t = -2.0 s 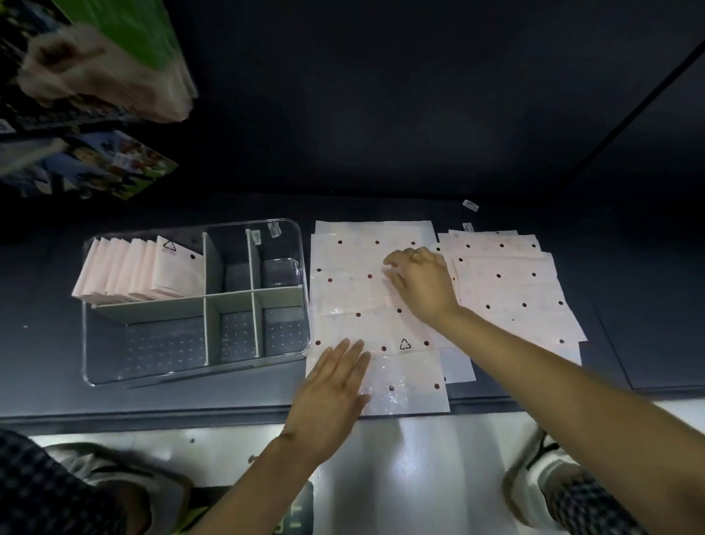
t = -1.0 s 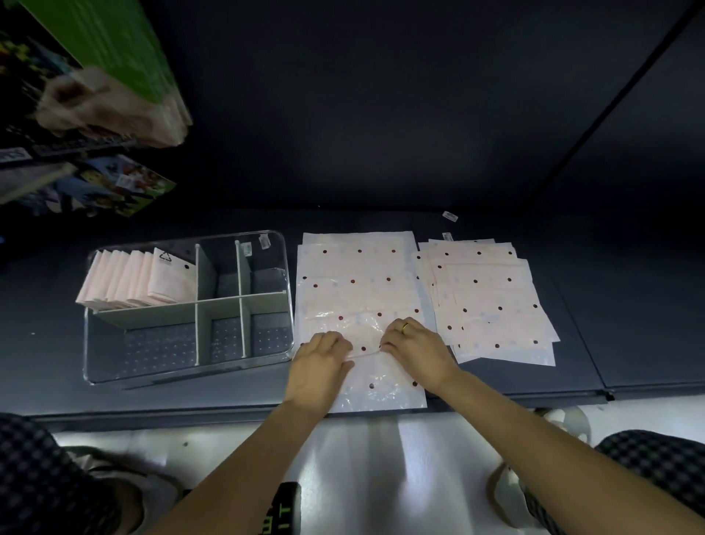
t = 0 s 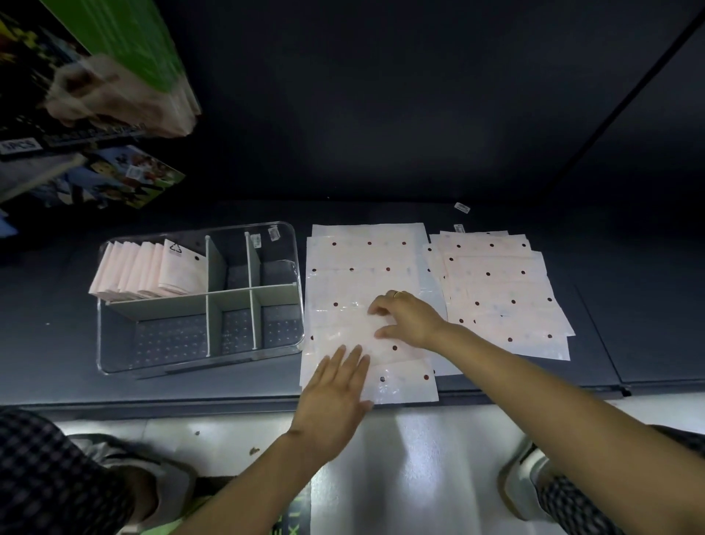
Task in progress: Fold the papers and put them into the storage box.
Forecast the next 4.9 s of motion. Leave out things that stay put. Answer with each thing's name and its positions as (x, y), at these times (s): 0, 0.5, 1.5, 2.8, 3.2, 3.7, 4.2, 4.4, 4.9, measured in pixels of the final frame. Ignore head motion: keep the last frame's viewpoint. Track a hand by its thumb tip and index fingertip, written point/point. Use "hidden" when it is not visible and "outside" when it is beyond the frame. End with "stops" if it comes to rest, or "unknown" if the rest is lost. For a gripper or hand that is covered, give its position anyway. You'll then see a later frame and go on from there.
pink dotted bag: (369, 343) (369, 345) (353, 358) (218, 245) (197, 252) (180, 256) (187, 268) stops
pink dotted bag: (366, 281) (366, 281) (366, 281) (366, 281) (366, 281) (366, 281) (351, 317) (358, 325) (372, 343)
left hand: (371, 393)/(365, 347) (365, 391)/(361, 352) (321, 349)/(323, 333) (170, 275)/(173, 273) (153, 283)/(157, 272) (162, 280)/(171, 267) (246, 303)/(251, 291) (340, 404)/(346, 364) (341, 366)/(345, 351)
right hand: (375, 332)/(371, 309) (376, 337)/(372, 321) (365, 352)/(363, 335) (216, 245)/(217, 235) (201, 246)/(204, 245) (178, 263)/(178, 279) (364, 379)/(370, 346) (403, 435)/(393, 400) (418, 353)/(421, 367)

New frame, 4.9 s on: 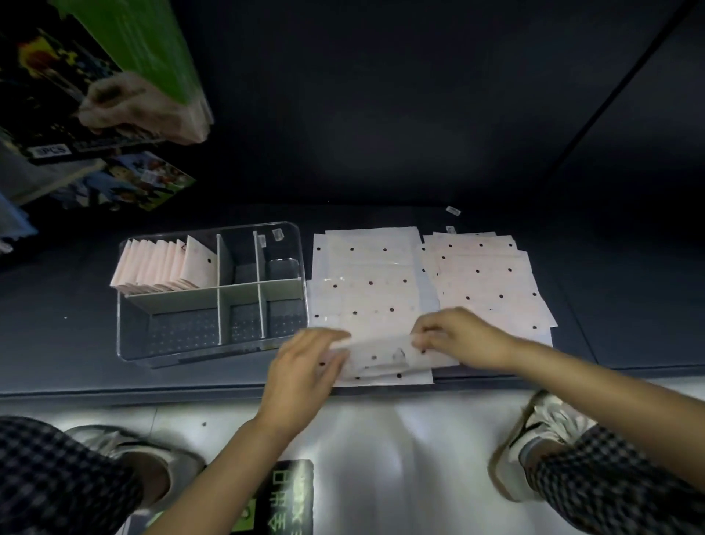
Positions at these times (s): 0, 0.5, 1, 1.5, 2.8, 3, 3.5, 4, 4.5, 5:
pink dotted bag: (372, 325) (368, 319) (364, 324) (363, 319) (377, 348) (378, 349) (389, 323) (373, 321) (366, 325) (370, 316)
left hand: (344, 348)/(347, 336) (357, 384)/(359, 349) (360, 380)/(350, 333) (359, 370)/(351, 329) (378, 398)/(375, 351) (379, 404)/(376, 354) (354, 338)/(349, 324) (353, 325)/(360, 316) (351, 322)/(368, 311) (335, 323)/(341, 326)
right hand: (413, 339)/(417, 351) (383, 272)/(382, 268) (390, 356)/(393, 344) (428, 375)/(411, 359) (380, 335)/(378, 317) (380, 333)/(377, 325) (394, 323)/(389, 320) (383, 314)/(368, 313) (367, 318)/(355, 315) (378, 319)/(372, 330)

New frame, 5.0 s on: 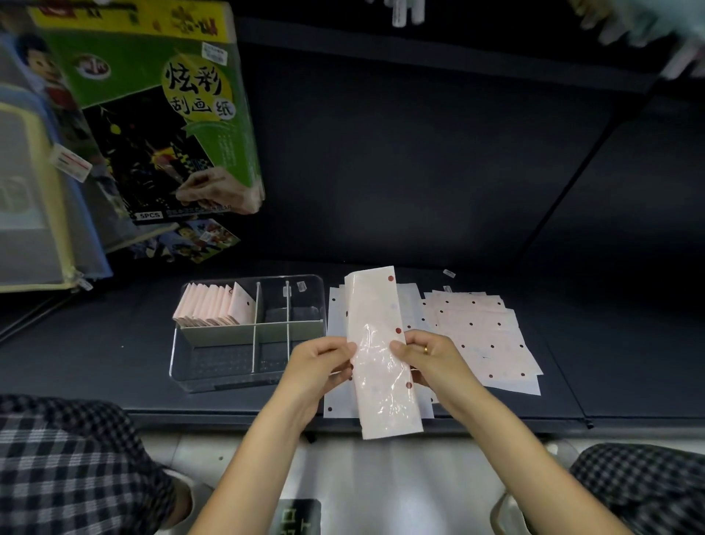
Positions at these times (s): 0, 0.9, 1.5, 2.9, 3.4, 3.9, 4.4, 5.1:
pink dotted bag: (380, 352) (379, 373) (323, 348) (238, 294) (237, 298) (243, 295) (244, 303) (244, 303)
pink dotted bag: (410, 314) (410, 314) (410, 314) (410, 314) (410, 314) (410, 314) (371, 349) (387, 330)
left hand: (356, 346)/(361, 348) (354, 330)/(367, 340) (308, 346)/(307, 343) (227, 302)/(229, 298) (236, 293)/(229, 285) (241, 298)/(239, 291) (338, 355)/(338, 347) (371, 360)/(373, 347)
right hand: (389, 343)/(385, 352) (404, 343)/(393, 344) (341, 329)/(337, 336) (236, 287)/(243, 300) (249, 302)/(253, 309) (369, 341)/(365, 337) (402, 444)/(400, 431) (388, 323)/(392, 328)

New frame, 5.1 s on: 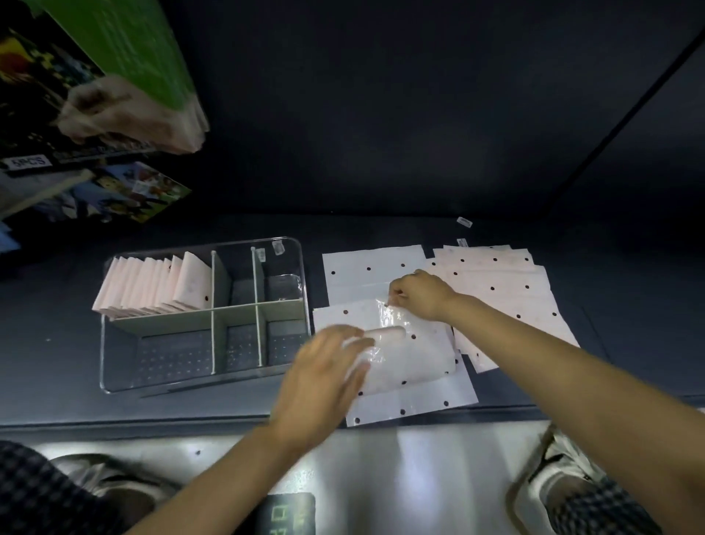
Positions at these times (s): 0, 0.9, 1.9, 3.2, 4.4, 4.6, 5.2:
pink dotted bag: (388, 344) (383, 352) (382, 379) (400, 356) (376, 413) (370, 410) (336, 370)
left hand: (366, 362)/(368, 341) (342, 452)/(335, 403) (361, 398)/(364, 378) (355, 360)/(349, 343) (322, 343)/(343, 344) (336, 341)/(350, 358) (321, 360)/(321, 347)
right hand: (389, 296)/(394, 300) (448, 413)/(442, 369) (402, 373)/(404, 375) (397, 341)/(394, 338) (410, 361)/(395, 372) (404, 361)/(389, 372) (357, 342)/(351, 357)

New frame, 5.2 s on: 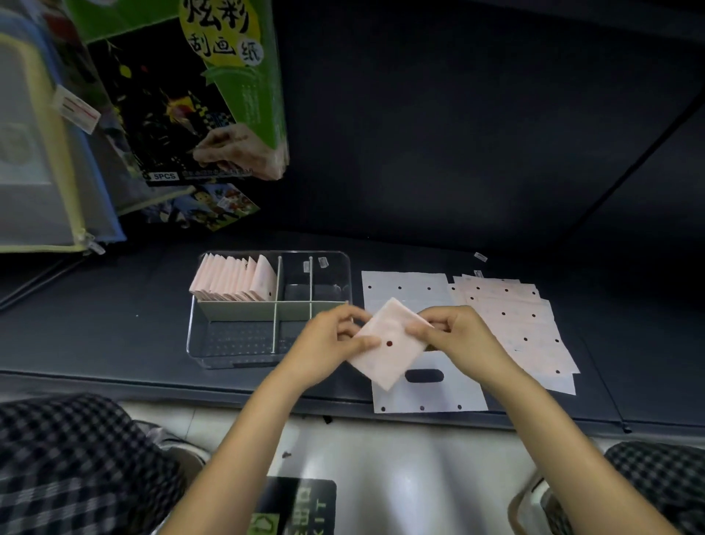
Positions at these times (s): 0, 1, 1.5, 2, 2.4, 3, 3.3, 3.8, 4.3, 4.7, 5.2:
pink dotted bag: (389, 343) (278, 265) (270, 274) stops
pink dotted bag: (421, 353) (421, 353) (421, 353) (421, 353) (414, 340) (413, 351) (414, 347) (402, 347) (407, 345) stops
left hand: (377, 336)/(377, 327) (253, 279)/(258, 276) (251, 280)/(252, 271) (259, 282)/(261, 275) (393, 385)/(398, 364) (399, 361)/(399, 351) (395, 342)/(397, 327) (395, 430)/(395, 389) (403, 399)/(399, 358) (401, 397)/(391, 368) (400, 391)/(394, 359)
right hand: (406, 325)/(401, 335) (288, 264)/(292, 261) (263, 264)/(273, 279) (289, 271)/(298, 289) (429, 425)/(429, 381) (451, 383)/(446, 384) (426, 308)/(422, 311) (427, 351)/(420, 340) (426, 384)/(433, 356) (413, 314)/(412, 302) (416, 306)/(413, 309)

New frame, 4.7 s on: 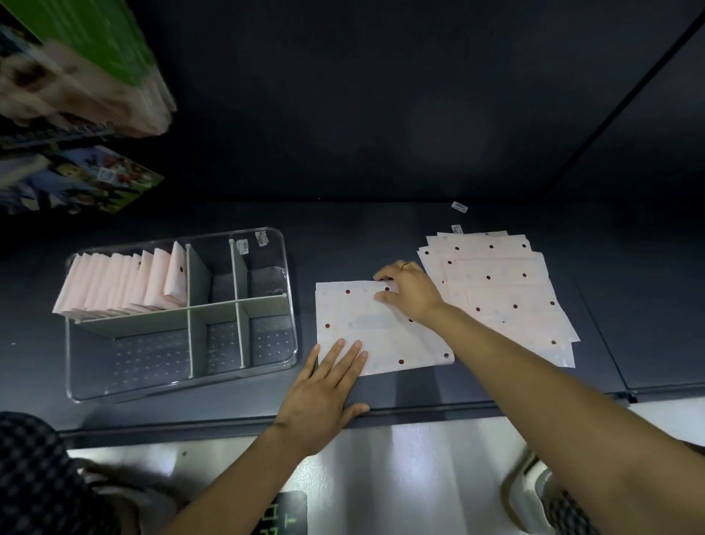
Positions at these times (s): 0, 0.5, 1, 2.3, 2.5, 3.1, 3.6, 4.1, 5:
pink dotted bag: (380, 325) (380, 322) (377, 321) (370, 332) (370, 331) (366, 401) (380, 393) (384, 392) (385, 388)
left hand: (365, 404)/(354, 364) (364, 396)/(357, 353) (369, 406)/(361, 363) (343, 414)/(338, 363) (344, 410)/(340, 362) (336, 409)/(331, 426) (337, 393)/(330, 359) (378, 444)/(376, 380) (375, 430)/(358, 373)
right hand: (377, 293)/(377, 277) (382, 282)/(379, 285) (385, 277)/(379, 282) (389, 390)/(389, 379) (405, 397)/(394, 387) (405, 391)/(402, 394) (413, 363)/(395, 358) (406, 364)/(394, 352) (451, 410)/(443, 398)

